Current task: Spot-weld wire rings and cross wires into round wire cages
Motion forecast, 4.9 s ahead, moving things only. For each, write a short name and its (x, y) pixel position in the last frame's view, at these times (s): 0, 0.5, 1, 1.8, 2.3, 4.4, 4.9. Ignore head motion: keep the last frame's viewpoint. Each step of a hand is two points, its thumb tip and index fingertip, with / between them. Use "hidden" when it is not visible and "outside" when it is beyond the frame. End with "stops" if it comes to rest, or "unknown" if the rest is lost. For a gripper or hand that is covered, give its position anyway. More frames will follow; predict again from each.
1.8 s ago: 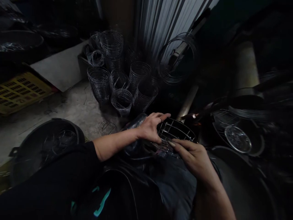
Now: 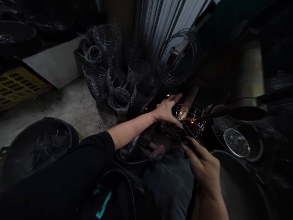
round wire cage: (184, 121) (173, 137) (172, 142) (182, 131) (184, 126) (177, 128) (169, 143)
left hand: (179, 127)/(180, 97) (160, 144)/(163, 112) (164, 151)/(169, 121) (177, 137)/(181, 109) (179, 129)/(183, 105) (165, 134)/(163, 110) (160, 155)/(165, 122)
right hand: (184, 147)/(186, 137) (163, 167)/(159, 158) (172, 156)/(168, 146) (184, 137)/(182, 133) (189, 129)/(186, 126) unknown

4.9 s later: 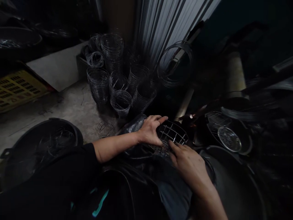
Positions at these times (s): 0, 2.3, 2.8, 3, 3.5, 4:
round wire cage: (172, 136) (177, 134) (179, 135) (182, 132) (186, 121) (182, 120)
left hand: (165, 146)/(168, 118) (165, 139)/(169, 114) (173, 144)/(176, 118) (174, 140)/(178, 116) (179, 130)/(181, 107) (181, 122)/(183, 103)

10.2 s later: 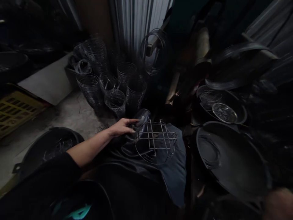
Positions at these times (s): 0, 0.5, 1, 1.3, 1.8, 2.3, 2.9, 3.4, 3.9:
round wire cage: (156, 141) (156, 141) (157, 142) (157, 144) (154, 149) (156, 148) (148, 158) (148, 158) (154, 146)
wire ring with cross wire: hidden hidden hidden hidden hidden hidden (115, 115) (150, 135) (158, 142)
left hand: (135, 133)/(140, 121) (142, 124)/(145, 120) (143, 129)/(147, 113) (142, 132)/(147, 116) (138, 137)/(147, 122) (137, 155)/(145, 125) (114, 103)/(112, 94) (127, 130)/(128, 113) (144, 129)/(148, 112)

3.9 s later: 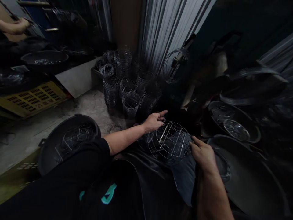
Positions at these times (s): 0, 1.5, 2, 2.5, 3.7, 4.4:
round wire cage: (169, 142) (169, 136) (170, 135) (171, 141) (170, 143) (167, 141)
left hand: (162, 125)/(167, 111) (161, 119)/(159, 114) (161, 121)/(160, 113) (161, 121)/(162, 117) (155, 130)/(168, 121) (166, 128)/(169, 123)

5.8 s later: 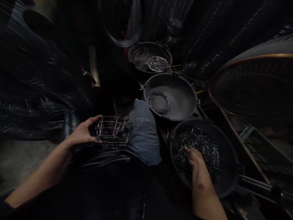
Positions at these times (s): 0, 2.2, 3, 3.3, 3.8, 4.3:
round wire cage: (113, 131) (97, 114) (95, 111) (101, 114) (103, 117) (99, 117)
short wire piece: (186, 149) (132, 128) (92, 136) (87, 141) (92, 132) (97, 124)
left hand: (102, 139)/(101, 115) (87, 112)/(80, 99) (95, 123)/(83, 99) (100, 124)/(89, 100) (103, 128)/(95, 104) (99, 127)/(89, 103)
right hand: (184, 144)/(183, 146) (123, 128)/(127, 123) (91, 147)/(89, 143) (87, 151)/(84, 148) (84, 156)/(85, 154) (98, 122)/(99, 122)

